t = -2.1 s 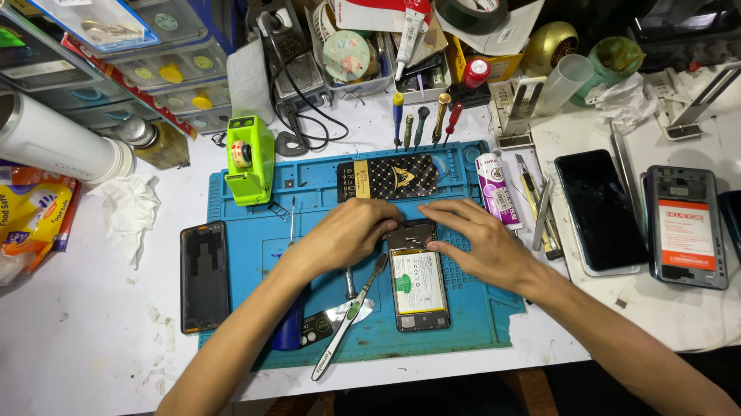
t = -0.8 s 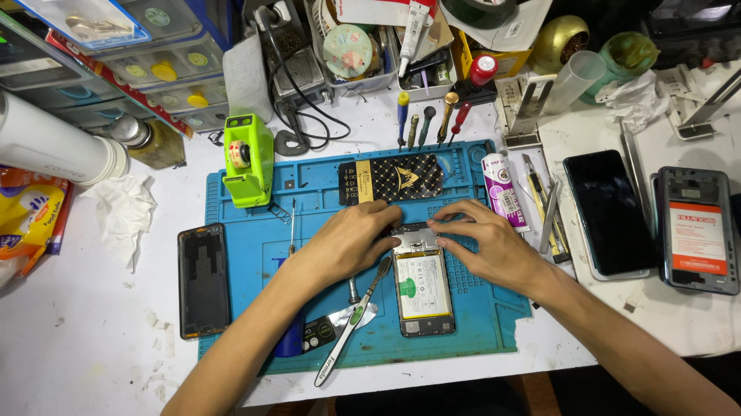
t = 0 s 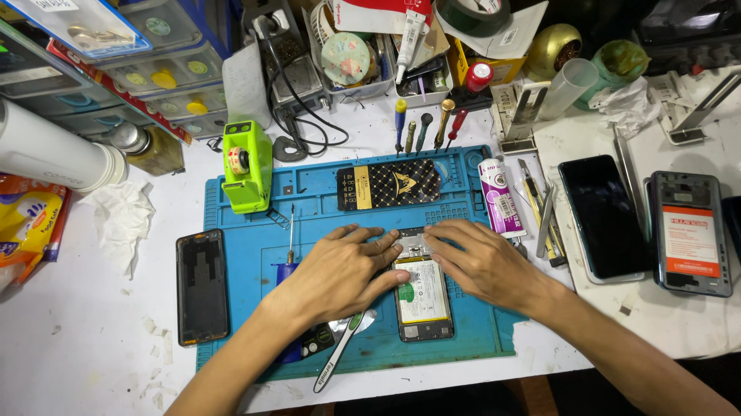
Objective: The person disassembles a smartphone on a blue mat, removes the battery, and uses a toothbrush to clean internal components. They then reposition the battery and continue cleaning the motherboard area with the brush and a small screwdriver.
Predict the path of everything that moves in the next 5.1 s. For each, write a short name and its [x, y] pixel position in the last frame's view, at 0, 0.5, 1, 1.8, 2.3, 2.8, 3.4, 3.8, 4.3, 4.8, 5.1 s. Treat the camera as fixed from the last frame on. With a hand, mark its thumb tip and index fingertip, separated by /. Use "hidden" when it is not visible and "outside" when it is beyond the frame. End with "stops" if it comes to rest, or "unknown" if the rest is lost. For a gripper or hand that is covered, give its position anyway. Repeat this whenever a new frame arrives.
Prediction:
white and green toothbrush: [351, 327] [351, 327] [351, 327] [357, 314] [312, 287] [261, 281] [264, 287] stops
blue rotary tool with metal tip: [286, 278] [286, 278] [286, 278] [286, 278] [286, 278] [286, 278] [207, 300] [143, 308] stops
small silver screwdriver: [342, 286] [342, 286] [342, 286] [342, 286] [342, 286] [342, 286] [342, 286] [342, 286] [342, 268] [402, 261] [406, 263]
left hand: [409, 274]/[399, 251] [404, 278]/[399, 255] [398, 267]/[399, 230] [380, 332]/[351, 318] [312, 316]/[298, 334] [314, 299]/[268, 296] [223, 306]/[199, 296] [160, 310]/[129, 310] [349, 269]/[336, 266] [397, 257]/[395, 257] [398, 255]/[395, 263]
right hand: [437, 254]/[423, 243] [426, 266]/[419, 254] [426, 267]/[420, 254] [432, 275]/[404, 248] [430, 277]/[403, 251] [430, 280]/[403, 250] [430, 275]/[408, 252] [429, 271]/[410, 258] [433, 274]/[412, 260] [438, 265]/[430, 251] [439, 259]/[431, 254]

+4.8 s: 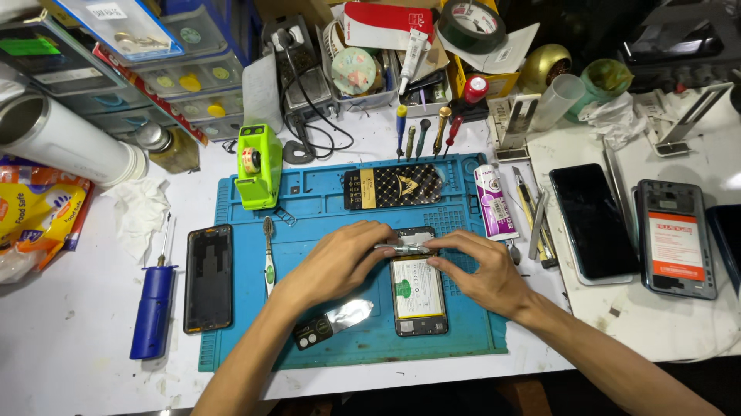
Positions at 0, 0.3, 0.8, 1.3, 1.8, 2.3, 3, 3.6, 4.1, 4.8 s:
small silver screwdriver: [396, 248] [399, 252] [395, 253] [397, 251] [398, 256] [399, 255] [400, 256] [401, 256] [402, 254] [381, 254]
left hand: [393, 250]/[391, 251] [394, 250]/[391, 258] [396, 257]/[394, 249] [388, 252]/[384, 251] [388, 257]/[385, 257] [387, 255]/[385, 258] [391, 256]/[390, 259] [391, 257]/[388, 258] [400, 258]/[395, 255] [375, 251]/[361, 262]
right hand: [432, 262]/[424, 247] [432, 255]/[425, 250] [435, 256]/[424, 256] [438, 254]/[431, 254] [446, 259]/[443, 261] [439, 259]/[433, 257] [437, 260]/[430, 259] [437, 259]/[431, 257] [440, 251]/[435, 251] [413, 291]/[401, 257]

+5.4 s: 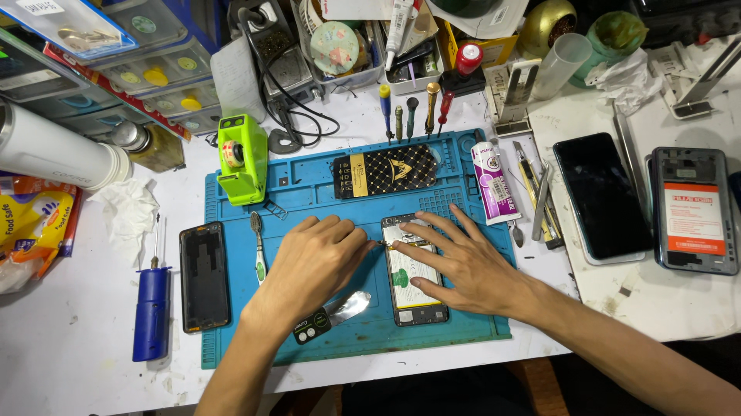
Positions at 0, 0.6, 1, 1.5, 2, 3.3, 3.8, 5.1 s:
small silver screwdriver: [373, 244] [387, 247] [387, 249] [387, 250] [385, 249] [390, 238] [398, 238] hidden
left hand: [368, 242]/[356, 252] [377, 247]/[374, 252] [382, 249]/[376, 254] [383, 251]/[372, 259] [382, 249]/[370, 254] [385, 250]/[381, 234] [373, 255]/[386, 241] [369, 240]/[373, 236]
right hand: [412, 280]/[394, 250] [414, 259]/[415, 254] [415, 255]/[416, 254] [418, 254]/[417, 255] [411, 269]/[405, 242] [411, 275]/[406, 256] [413, 277]/[414, 262] [416, 278]/[399, 249]

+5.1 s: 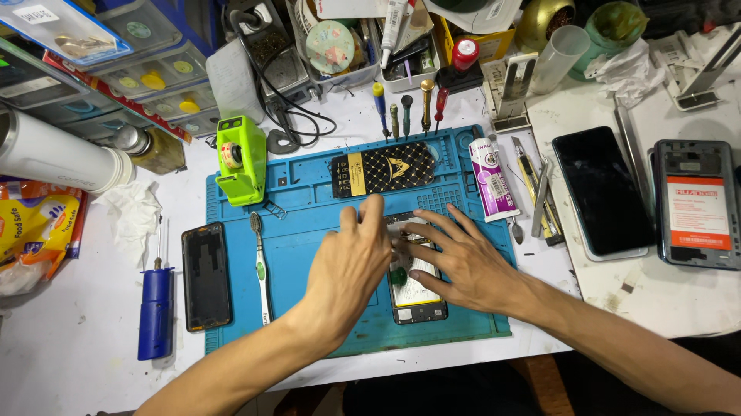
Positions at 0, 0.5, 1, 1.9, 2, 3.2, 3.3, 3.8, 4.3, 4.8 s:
left hand: [365, 237]/[368, 233] [369, 245]/[367, 235] [376, 240]/[379, 233] [380, 239]/[380, 231] [374, 239]/[372, 234] [385, 239]/[384, 233] [387, 240]/[385, 233] [387, 244]/[387, 242] [384, 241]/[374, 243] [385, 244]/[380, 242]
right hand: [412, 275]/[395, 245] [410, 275]/[411, 260] [414, 273]/[413, 260] [418, 270]/[410, 260] [416, 269]/[413, 256] [421, 250]/[414, 243] [422, 248]/[414, 243] [424, 244]/[420, 240] [430, 238]/[423, 237] [429, 244]/[430, 239]

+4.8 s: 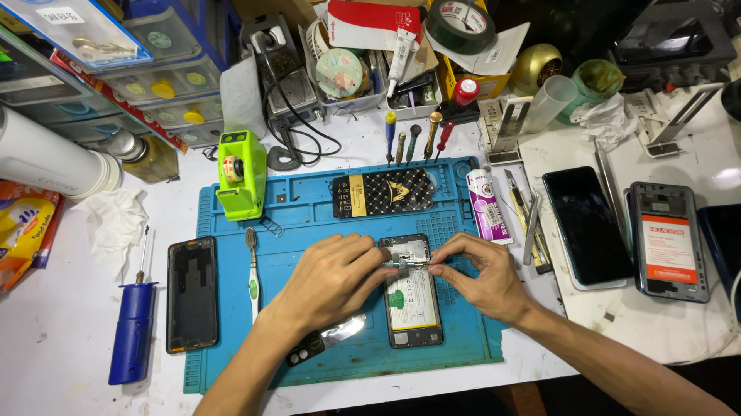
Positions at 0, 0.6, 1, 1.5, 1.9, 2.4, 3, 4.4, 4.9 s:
small silver screwdriver: [397, 265] [398, 264] [397, 263] [396, 257] [369, 243] [372, 238] hidden hidden hidden
left hand: [395, 268]/[387, 265] [394, 269]/[385, 267] [397, 269]/[389, 266] [391, 260]/[385, 257] [362, 239]/[357, 244] [365, 234]/[363, 236] [356, 235]/[370, 228] [382, 237]/[383, 226] [381, 242]/[379, 235]
right hand: [431, 269]/[433, 264] [430, 267]/[434, 263] [431, 267]/[434, 263] [426, 273]/[427, 240] [415, 279]/[405, 246] [417, 280]/[404, 247] [412, 282]/[399, 253] [415, 284]/[412, 269] [420, 280]/[412, 261]

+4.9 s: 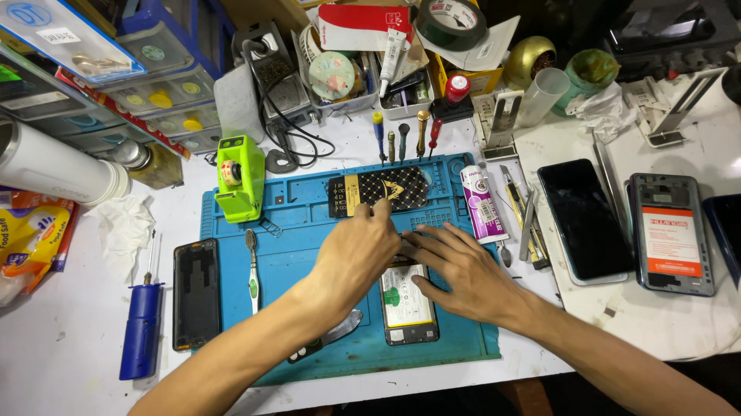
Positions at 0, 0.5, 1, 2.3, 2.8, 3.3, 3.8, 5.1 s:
small silver screwdriver: hidden [388, 244] [392, 255] [390, 252] [390, 252] [393, 248] [414, 237] hidden
left hand: [374, 240]/[373, 234] [380, 245]/[374, 249] [387, 255]/[383, 260] [383, 252]/[382, 248] [382, 251]/[381, 248] [383, 249]/[382, 251] [411, 234]/[402, 236] [414, 233]/[417, 223]
right hand: [413, 277]/[405, 258] [421, 265]/[421, 254] [426, 260]/[417, 257] [428, 252]/[422, 251] [429, 254]/[426, 252] [430, 252]/[426, 252] [434, 243]/[430, 235] [432, 267]/[434, 267]

